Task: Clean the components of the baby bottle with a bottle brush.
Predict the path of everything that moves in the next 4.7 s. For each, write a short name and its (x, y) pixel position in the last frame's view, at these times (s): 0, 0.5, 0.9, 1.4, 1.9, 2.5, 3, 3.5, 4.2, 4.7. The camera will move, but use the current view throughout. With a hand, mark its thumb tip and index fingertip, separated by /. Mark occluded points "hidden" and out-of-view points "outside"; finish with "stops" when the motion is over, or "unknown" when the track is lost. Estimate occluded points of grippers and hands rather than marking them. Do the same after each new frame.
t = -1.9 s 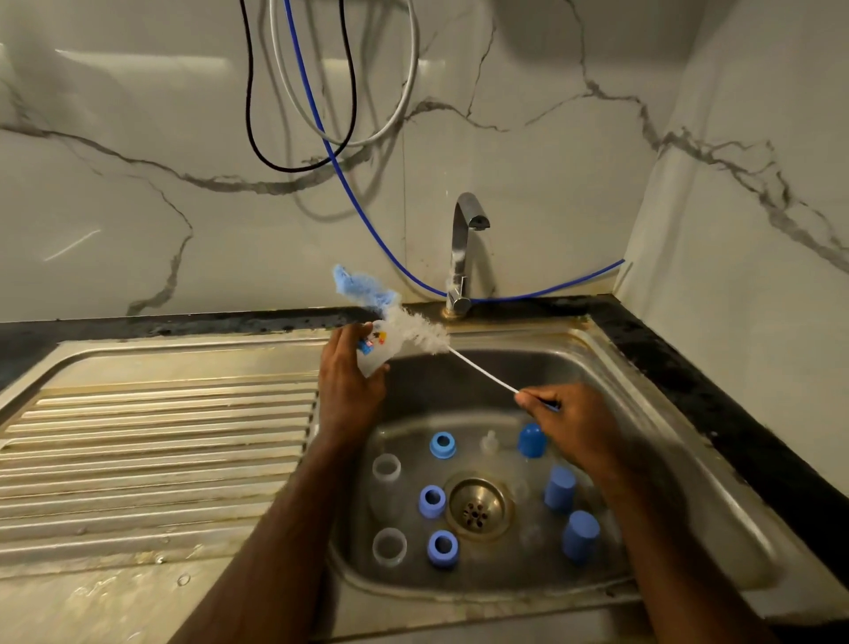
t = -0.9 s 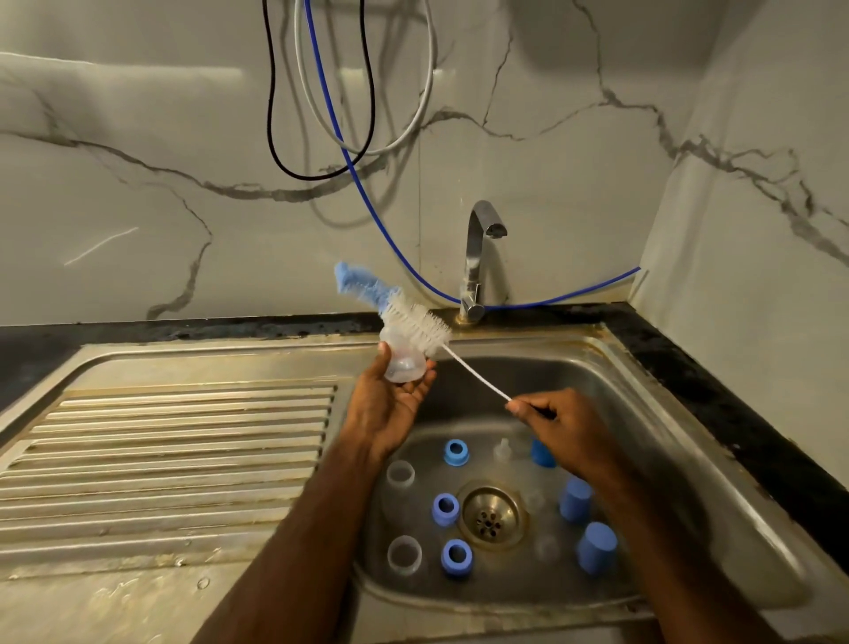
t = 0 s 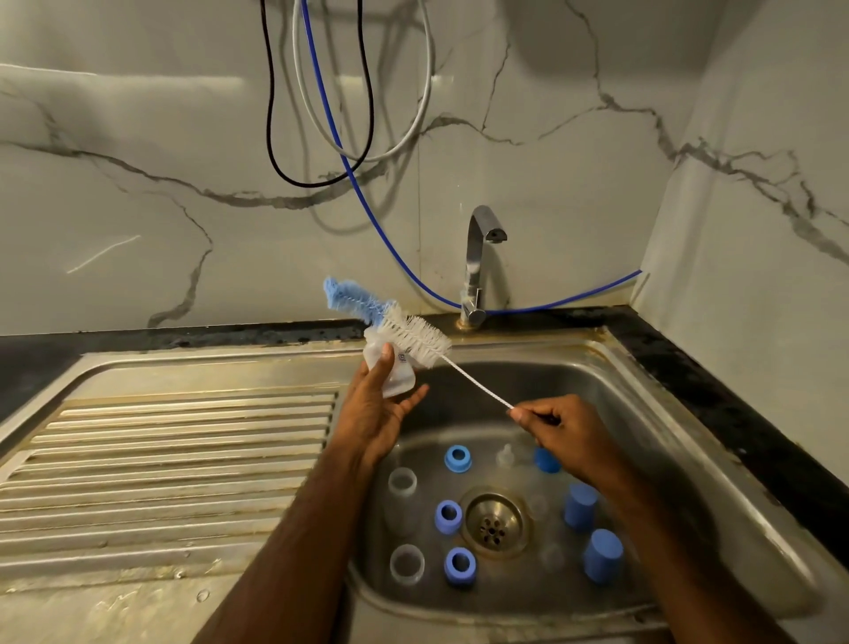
blue and white bottle brush: (418, 337) (424, 334) (408, 338) (423, 320) (394, 329) (407, 339) (421, 324) (434, 336) (431, 352) (437, 340)
small clear printed baby bottle: (390, 364) (399, 361) (413, 368) (407, 359) (409, 357) (397, 357) (422, 367) (411, 376) (406, 365) (408, 373)
left hand: (394, 351)/(395, 344) (406, 356)/(405, 345) (403, 359)/(409, 355) (405, 353)/(403, 351) (388, 350)/(412, 350) (375, 350)/(400, 351) (413, 360)/(417, 342) (405, 359)/(412, 360) (428, 380)/(398, 345) (400, 355)/(415, 357)
right hand: (513, 410)/(514, 431) (513, 413)/(511, 429) (501, 409)/(496, 423) (513, 406)/(505, 413) (507, 407)/(502, 397) (502, 414)/(497, 418) (507, 411)/(505, 428) (526, 409)/(525, 422) (533, 408)/(527, 403) (529, 411)/(524, 417)

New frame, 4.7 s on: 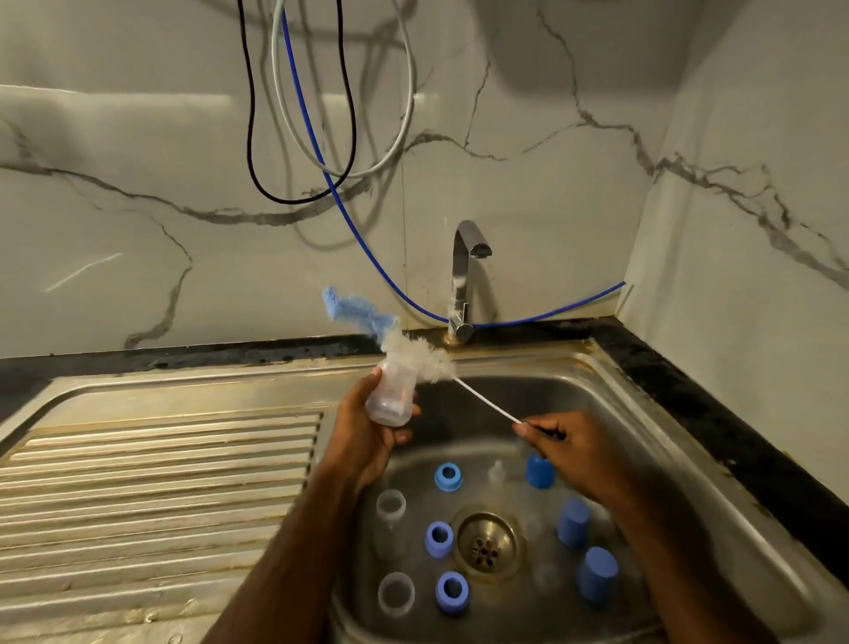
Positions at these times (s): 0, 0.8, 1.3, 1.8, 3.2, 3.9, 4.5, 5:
blue and white bottle brush: (423, 357) (411, 334) (405, 344) (421, 351) (388, 382) (399, 354) (427, 364) (423, 370)
small clear printed baby bottle: (394, 392) (411, 393) (398, 380) (383, 372) (378, 369) (385, 386) (415, 454) (405, 465)
left hand: (386, 374)/(401, 375) (390, 372)/(424, 386) (373, 367)/(398, 364) (367, 359)/(387, 362) (363, 369)/(377, 365) (385, 379)/(381, 375) (417, 473)/(411, 415) (401, 480)/(402, 422)
right hand: (518, 427)/(513, 434) (497, 428)/(498, 445) (497, 429)/(494, 444) (512, 436)/(501, 447) (493, 433)/(488, 439) (490, 432)/(485, 445) (514, 431)/(507, 446) (510, 434)/(506, 450)

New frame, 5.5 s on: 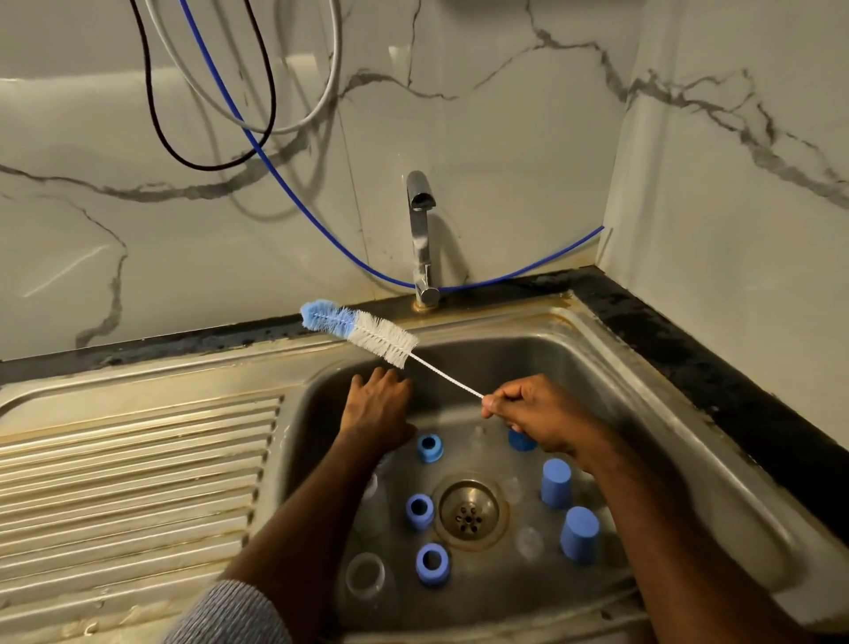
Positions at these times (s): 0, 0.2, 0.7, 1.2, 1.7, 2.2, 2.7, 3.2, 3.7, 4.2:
blue and white bottle brush: (385, 340) (399, 330) (388, 333) (359, 317) (350, 331) (339, 332) (362, 320) (357, 328) (350, 328) (349, 336)
sky-blue bottle collar ring: (428, 447) (428, 447) (441, 438) (344, 365) (349, 354) (357, 361) (362, 355) (348, 349) (367, 359) (353, 353)
left hand: (411, 425)/(406, 387) (417, 432)/(415, 416) (433, 437)/(437, 420) (327, 354)/(369, 376) (334, 348)/(360, 346) (333, 352)/(358, 350) (357, 360)/(359, 341) (333, 350)/(356, 344) (340, 350)/(381, 355) (347, 366)/(347, 340)
right hand: (484, 397)/(480, 413) (494, 392)/(490, 409) (484, 393)/(482, 409) (469, 382)/(458, 400) (458, 396)/(453, 410) (449, 402)/(443, 414) (464, 393)/(461, 406) (465, 400)/(458, 411) (462, 386)/(455, 387) (456, 396)/(455, 408)

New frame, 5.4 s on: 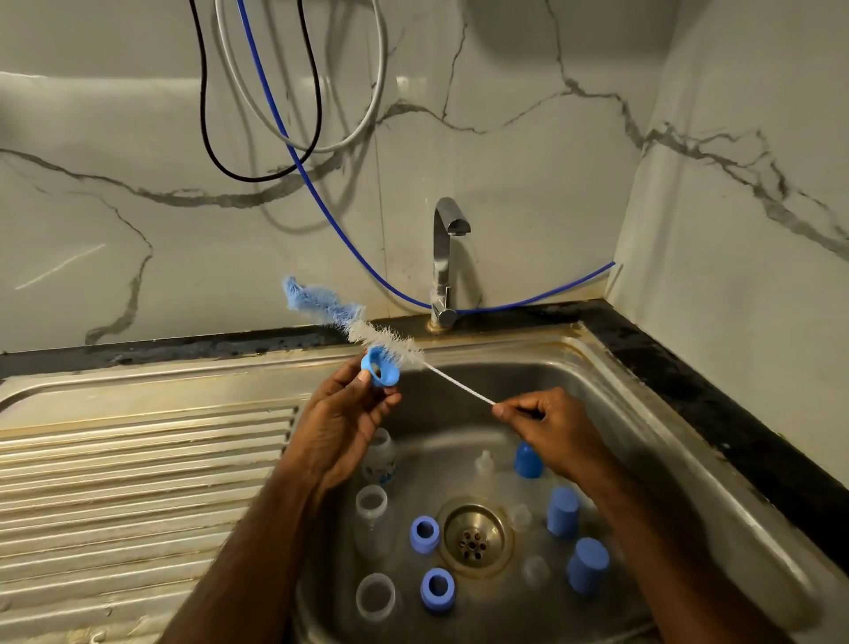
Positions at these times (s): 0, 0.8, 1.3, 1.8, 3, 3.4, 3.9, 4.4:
blue and white bottle brush: (393, 345) (386, 342) (380, 345) (373, 344) (389, 341) (397, 327) (389, 347) (369, 345)
sky-blue bottle collar ring: (381, 368) (368, 359) (371, 365) (381, 369) (386, 367) (376, 374) (369, 372) (389, 383)
left hand: (364, 375)/(376, 356) (351, 359)/(375, 354) (361, 371)/(370, 354) (370, 367)/(383, 355) (372, 369)/(389, 357) (382, 380)/(379, 360) (372, 383)/(362, 359) (384, 386)/(386, 371)
right hand: (494, 406)/(492, 411) (484, 407)/(487, 426) (484, 411)/(488, 432) (473, 413)/(477, 432) (481, 416)/(483, 437) (492, 403)/(495, 422) (485, 414)/(492, 440) (469, 416)/(474, 440)

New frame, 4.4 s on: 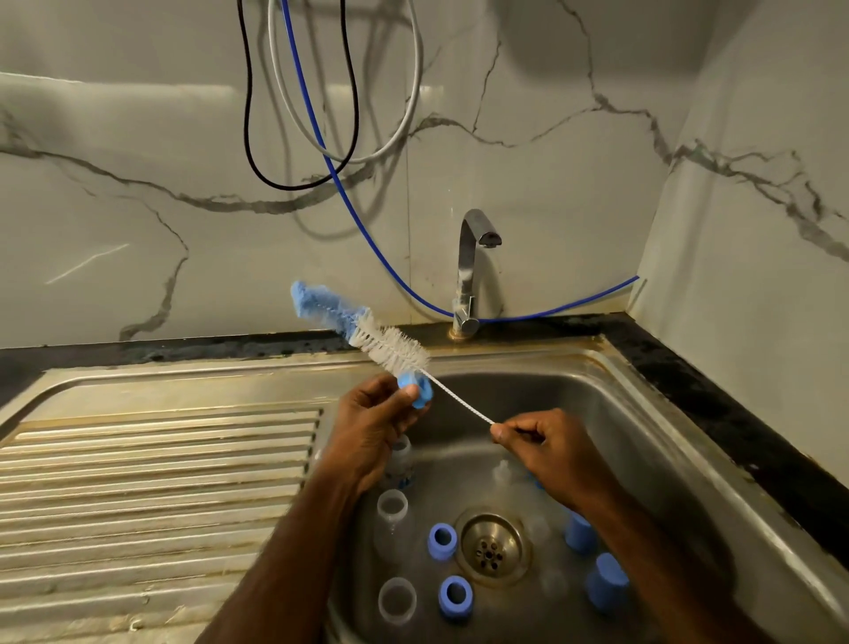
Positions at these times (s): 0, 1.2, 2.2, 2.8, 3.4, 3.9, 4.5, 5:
blue and white bottle brush: (397, 351) (406, 339) (400, 342) (400, 358) (415, 354) (402, 343) (408, 345) (412, 354)
sky-blue bottle collar ring: (415, 389) (403, 371) (412, 376) (406, 378) (377, 365) (423, 382) (402, 373) (417, 381)
left hand: (411, 392)/(412, 377) (389, 373)/(400, 356) (399, 377)/(409, 364) (393, 373)/(395, 364) (363, 366)/(375, 354) (413, 387)/(416, 363) (393, 377)/(399, 361) (430, 395)/(412, 366)
right hand: (493, 425)/(498, 449) (501, 422)/(503, 440) (501, 423)/(506, 442) (508, 420)/(507, 433) (510, 424)/(517, 444) (499, 426)/(503, 447) (505, 425)/(509, 442) (512, 422)/(514, 439)

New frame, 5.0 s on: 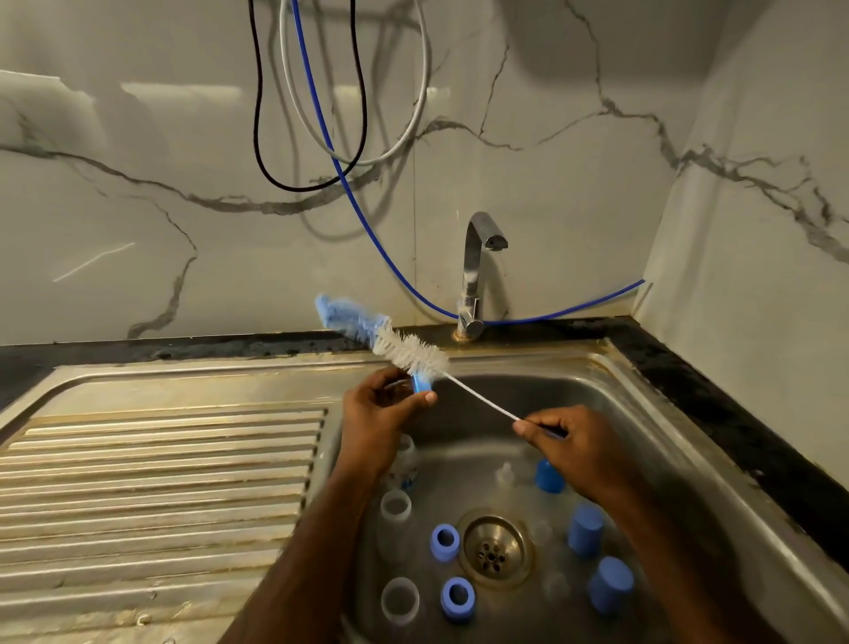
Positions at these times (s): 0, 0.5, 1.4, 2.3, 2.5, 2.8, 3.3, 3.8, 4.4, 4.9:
blue and white bottle brush: (417, 356) (420, 358) (453, 367) (477, 363) (476, 365) (473, 360) (439, 337) (416, 352) (411, 347) (409, 354)
sky-blue bottle collar ring: (422, 382) (407, 374) (465, 433) (466, 457) (466, 462) (467, 469) stops
clear silicone bottle nipple: (504, 474) (504, 474) (504, 474) (504, 474) (506, 459) (509, 437) (418, 387) (421, 378) (419, 375) (411, 379)
left hand: (434, 396)/(417, 367) (415, 385)/(377, 360) (473, 452)/(467, 420) (493, 465)/(488, 424) (517, 476)/(519, 451) (495, 429)/(498, 436) (417, 397)/(417, 380) (408, 371)/(424, 375) (406, 370)/(415, 373) (406, 375)/(406, 371)
right hand: (516, 425)/(518, 441) (522, 431)/(525, 446) (549, 435)/(549, 449) (560, 425)/(563, 444) (562, 424)/(563, 443) (559, 421)/(558, 437) (533, 415)/(524, 426) (514, 428)/(515, 445) (495, 440)/(492, 455) (487, 445)/(484, 469)

